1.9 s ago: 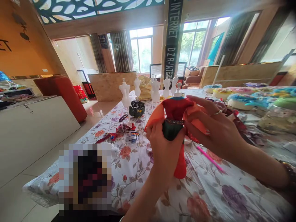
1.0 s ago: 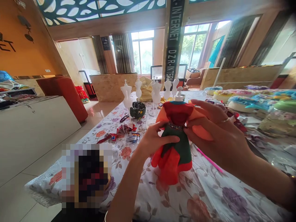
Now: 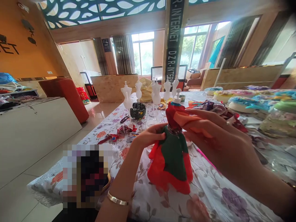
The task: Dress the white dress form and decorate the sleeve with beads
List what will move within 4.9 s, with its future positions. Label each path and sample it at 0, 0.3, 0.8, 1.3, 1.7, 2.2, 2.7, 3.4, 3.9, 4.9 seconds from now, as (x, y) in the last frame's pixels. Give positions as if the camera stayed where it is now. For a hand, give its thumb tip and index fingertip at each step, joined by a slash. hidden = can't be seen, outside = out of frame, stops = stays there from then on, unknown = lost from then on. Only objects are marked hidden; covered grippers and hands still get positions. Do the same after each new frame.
left hand: (169, 136)/(174, 128) (169, 135)/(173, 133) (166, 132)/(166, 130) (167, 131)/(177, 133) (171, 130)/(173, 137) (173, 130)/(171, 134) (172, 131)/(171, 132) (171, 131)/(165, 131) (171, 131)/(164, 130) unknown
right hand: (190, 131)/(182, 127) (182, 130)/(181, 121) (181, 133)/(183, 121) (181, 132)/(185, 122) (180, 134)/(184, 121) (180, 135)/(186, 121) (180, 136)/(185, 123) (180, 135)/(184, 121) (180, 135)/(186, 123) (183, 133)/(186, 124)

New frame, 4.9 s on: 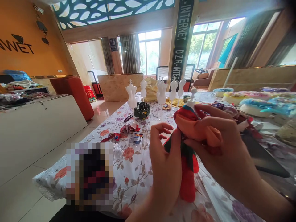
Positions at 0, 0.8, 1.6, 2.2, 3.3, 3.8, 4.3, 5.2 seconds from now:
small dress form in red and green dress with orange sleeves: (184, 144) (183, 145) (184, 145) (182, 140) (181, 140) (182, 139) (173, 132) (169, 136)
right hand: (191, 137)/(196, 126) (189, 135)/(192, 124) (190, 135)/(192, 126) (189, 135)/(195, 122) (192, 132)/(192, 118) (219, 128)/(219, 125) (184, 169)/(178, 169) (189, 148)/(179, 139)

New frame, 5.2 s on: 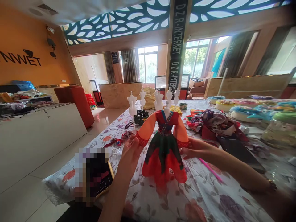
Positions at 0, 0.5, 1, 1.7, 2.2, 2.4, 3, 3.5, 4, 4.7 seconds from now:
small dress form in red and green dress with orange sleeves: (164, 139) (164, 139) (164, 139) (166, 138) (166, 136) (168, 136) (172, 137) stops
left hand: (138, 136)/(137, 135) (137, 135)/(136, 137) (153, 107)/(154, 109) (164, 113)/(164, 111) (163, 122)/(164, 121) (164, 124)/(168, 120) (175, 131)/(172, 128) (171, 126)/(170, 129) (168, 124)/(171, 128) (170, 126)/(174, 125)
right hand: (179, 148)/(173, 142) (195, 136)/(194, 143) (182, 116)/(177, 115) (164, 104)/(165, 108) (168, 104)/(166, 108) (170, 104)/(168, 108) (172, 104)/(170, 109) stops

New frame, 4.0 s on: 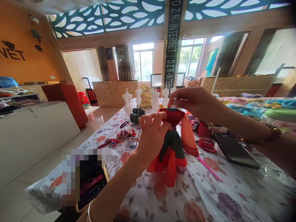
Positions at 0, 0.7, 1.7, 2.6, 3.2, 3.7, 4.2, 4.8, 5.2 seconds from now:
small dress form in red and green dress with orange sleeves: (171, 137) (171, 136) (167, 134) (169, 135) (166, 134) (164, 130) (155, 126) (165, 135) (170, 138)
left hand: (167, 124)/(169, 128) (169, 126)/(173, 125) (156, 150)/(158, 150) (150, 160)/(154, 153) (149, 163)/(150, 151) (138, 158)/(138, 150) (141, 155)/(141, 150) (149, 150)/(146, 143) (161, 116)/(161, 108)
right hand: (174, 102)/(171, 106) (173, 102)/(170, 107) (177, 160)/(177, 164) unknown

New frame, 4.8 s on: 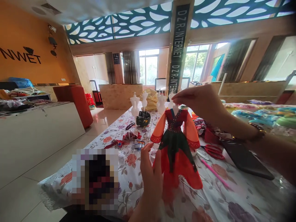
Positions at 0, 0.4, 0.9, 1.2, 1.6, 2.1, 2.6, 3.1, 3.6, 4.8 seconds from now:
small dress form in red and green dress with orange sleeves: (174, 137) (180, 140) (180, 139) (181, 138) (180, 138) (177, 139) (176, 140) (174, 139) (173, 138) (166, 137)
left hand: (157, 152)/(154, 145) (171, 119)/(171, 111) (180, 114)/(181, 111) (181, 114)/(181, 112) (192, 115)/(191, 114) (185, 112)/(188, 113) (175, 108)/(178, 112) (173, 106)/(176, 113) (173, 107)/(175, 115) (164, 121)/(168, 116)
right hand: (174, 99)/(172, 99) (189, 106)/(181, 100) (196, 127)/(192, 113) unknown

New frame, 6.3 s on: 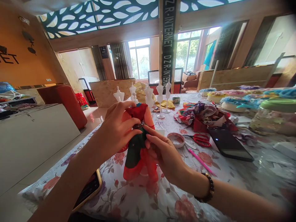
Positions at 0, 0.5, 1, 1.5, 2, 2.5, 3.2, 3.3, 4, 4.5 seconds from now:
left hand: (139, 128)/(140, 125) (142, 128)/(140, 124) (138, 130)/(137, 127) (138, 127)/(141, 126) (136, 125)/(140, 122) (133, 126)/(139, 127) (133, 126)/(137, 128) (132, 126)/(137, 128) (123, 125)/(125, 122) (123, 118)/(122, 111)
right hand: (147, 134)/(142, 126) (145, 137)/(139, 127) (144, 141)/(138, 127) (142, 132)/(138, 129) (140, 130)/(139, 130) (143, 130)/(142, 131) (139, 129)/(137, 131) (138, 130)/(137, 131) (138, 130)/(138, 134) (138, 133)/(139, 137)

